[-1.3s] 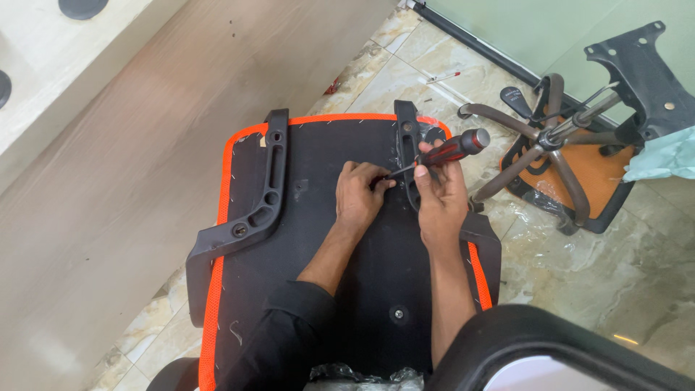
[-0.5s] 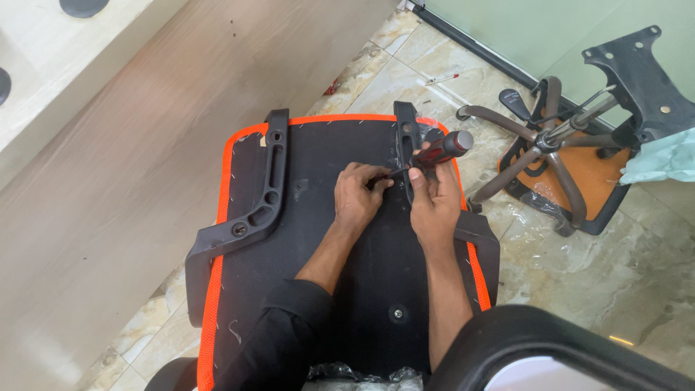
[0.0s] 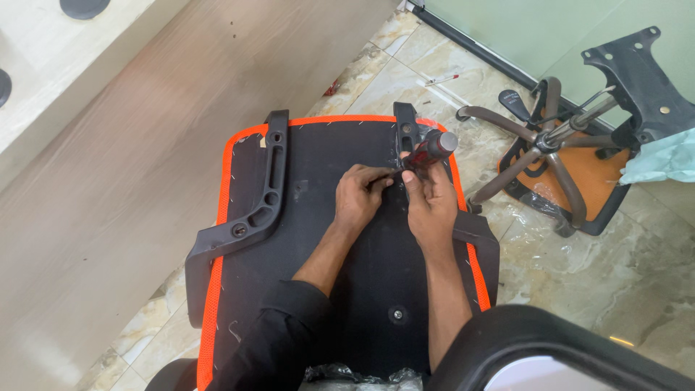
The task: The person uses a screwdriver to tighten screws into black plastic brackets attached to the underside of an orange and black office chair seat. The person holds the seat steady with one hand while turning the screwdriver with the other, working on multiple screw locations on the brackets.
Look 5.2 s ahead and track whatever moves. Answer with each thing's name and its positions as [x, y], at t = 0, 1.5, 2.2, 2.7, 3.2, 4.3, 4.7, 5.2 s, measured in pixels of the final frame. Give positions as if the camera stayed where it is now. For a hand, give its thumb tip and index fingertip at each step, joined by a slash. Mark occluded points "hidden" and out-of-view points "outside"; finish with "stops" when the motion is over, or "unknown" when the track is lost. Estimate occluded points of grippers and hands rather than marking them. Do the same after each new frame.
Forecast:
red and black screwdriver: [428, 153] [440, 167] [459, 161] [450, 160] [442, 157] [455, 155] [449, 157] [440, 157]
right hand: [405, 175]/[417, 149] [415, 175]/[449, 143] [434, 171]/[453, 152] [419, 179]/[459, 149] [414, 173]/[450, 145] [426, 172]/[474, 145] [418, 172]/[455, 143] [416, 173]/[447, 145]

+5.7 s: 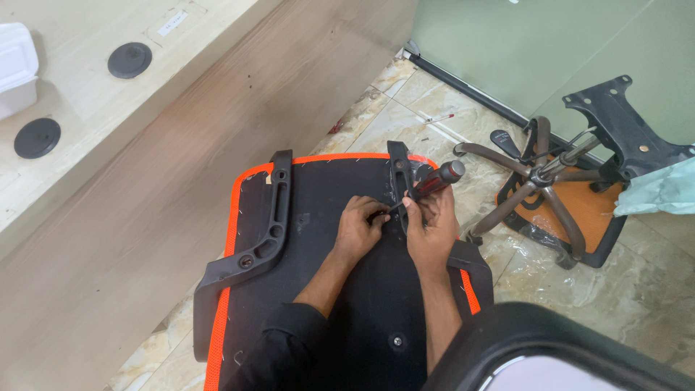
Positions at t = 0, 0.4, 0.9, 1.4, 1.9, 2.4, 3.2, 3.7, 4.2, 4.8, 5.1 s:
red and black screwdriver: [433, 184] [423, 165] [421, 174] [423, 182] [421, 179] [412, 164] [419, 180] [419, 177] [423, 182] [423, 178] [429, 185]
right hand: [407, 200]/[432, 175] [400, 188]/[428, 159] [401, 195]/[424, 168] [394, 195]/[414, 177] [394, 193]/[411, 172] [399, 187]/[408, 162] [396, 195]/[406, 178] [398, 191]/[405, 181] [401, 196]/[419, 177] [403, 197]/[413, 176] [397, 196]/[417, 174]

